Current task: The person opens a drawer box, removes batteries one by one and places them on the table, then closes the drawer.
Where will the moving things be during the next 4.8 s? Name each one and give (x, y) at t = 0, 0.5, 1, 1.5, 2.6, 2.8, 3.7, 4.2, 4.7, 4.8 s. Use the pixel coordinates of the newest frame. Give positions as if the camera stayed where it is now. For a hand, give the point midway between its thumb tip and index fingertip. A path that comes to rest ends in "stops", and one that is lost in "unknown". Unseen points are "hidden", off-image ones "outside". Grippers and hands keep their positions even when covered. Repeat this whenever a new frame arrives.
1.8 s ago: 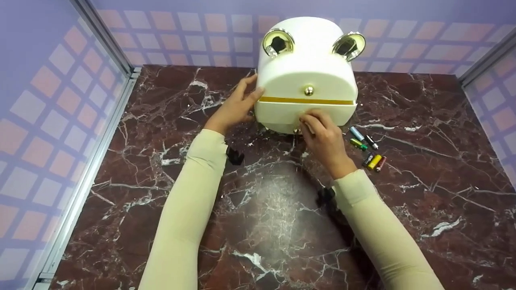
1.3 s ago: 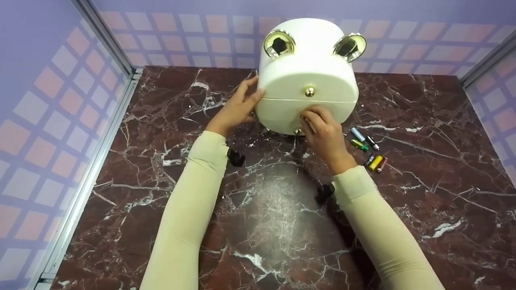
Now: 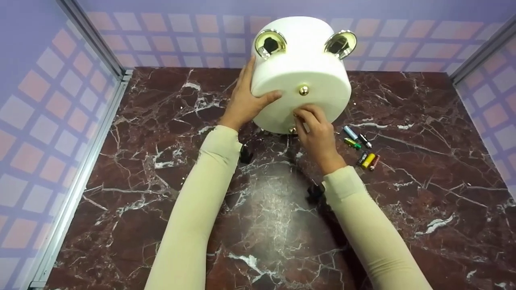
right hand: (292, 111) (294, 111) (297, 119) (292, 127) (287, 127) (287, 127) (290, 130) (291, 125) stops

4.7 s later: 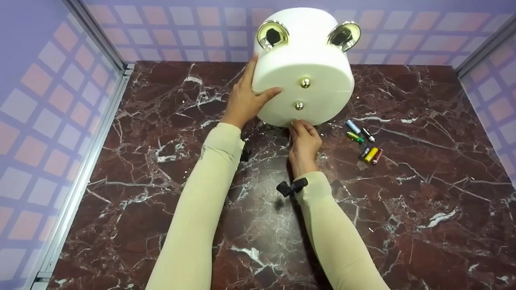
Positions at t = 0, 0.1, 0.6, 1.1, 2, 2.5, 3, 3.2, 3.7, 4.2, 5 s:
white curved drawer with gold knob: (295, 120) (295, 121) (296, 121) (298, 131) (298, 149) stops
right hand: (292, 118) (292, 118) (293, 121) (294, 132) (294, 150) (296, 153) (310, 150) (314, 143) (307, 130) (296, 132) (297, 139)

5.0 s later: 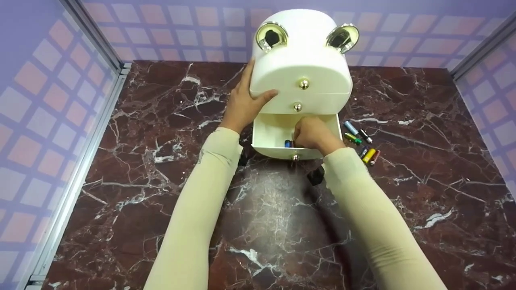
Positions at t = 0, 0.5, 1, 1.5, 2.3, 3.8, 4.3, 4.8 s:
light green battery: hidden hidden hidden (317, 127) (353, 122) (346, 141) (349, 147) hidden
right hand: (296, 140) (299, 133) (301, 131) (313, 124) (348, 118) (342, 140) (343, 131) (333, 120)

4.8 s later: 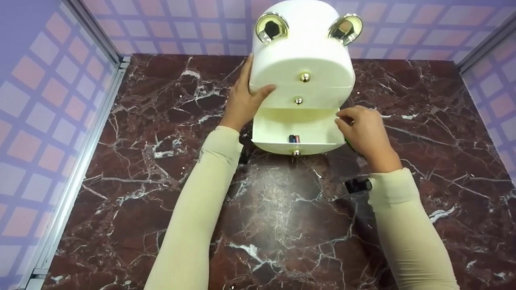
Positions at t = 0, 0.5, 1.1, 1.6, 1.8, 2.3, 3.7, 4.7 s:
red battery: (298, 139) (298, 139) (298, 139) (296, 139) hidden hidden (326, 122) (351, 131)
right hand: (335, 115) (312, 117) (296, 125) (292, 135) (290, 136) (297, 136) (321, 122) (349, 132)

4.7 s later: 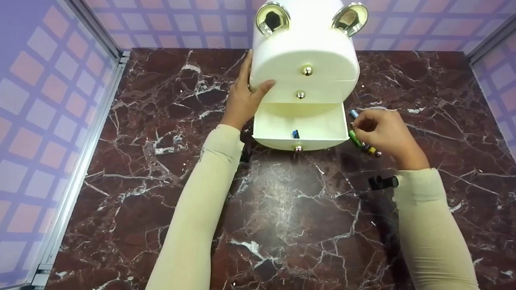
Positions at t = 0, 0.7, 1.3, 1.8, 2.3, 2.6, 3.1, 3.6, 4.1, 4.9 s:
red battery: (355, 126) hidden hidden (354, 151) stops
right hand: (353, 127) (347, 142) (347, 143) (348, 132) (347, 120) (338, 116) (317, 116) (302, 118) (294, 123) (287, 134)

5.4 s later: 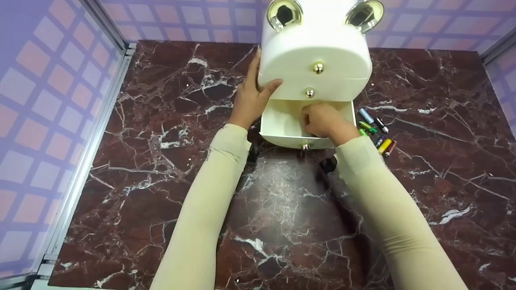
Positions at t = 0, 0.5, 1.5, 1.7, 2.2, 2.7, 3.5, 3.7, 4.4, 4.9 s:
blue and black battery: hidden (310, 118) (329, 114) (334, 114) (352, 116) (364, 120) (369, 133) (367, 136) (361, 142) (360, 145)
right hand: (306, 123) (307, 120) (325, 112) (330, 111) (348, 112) (361, 116) (366, 129) (363, 132) (357, 139) (355, 140)

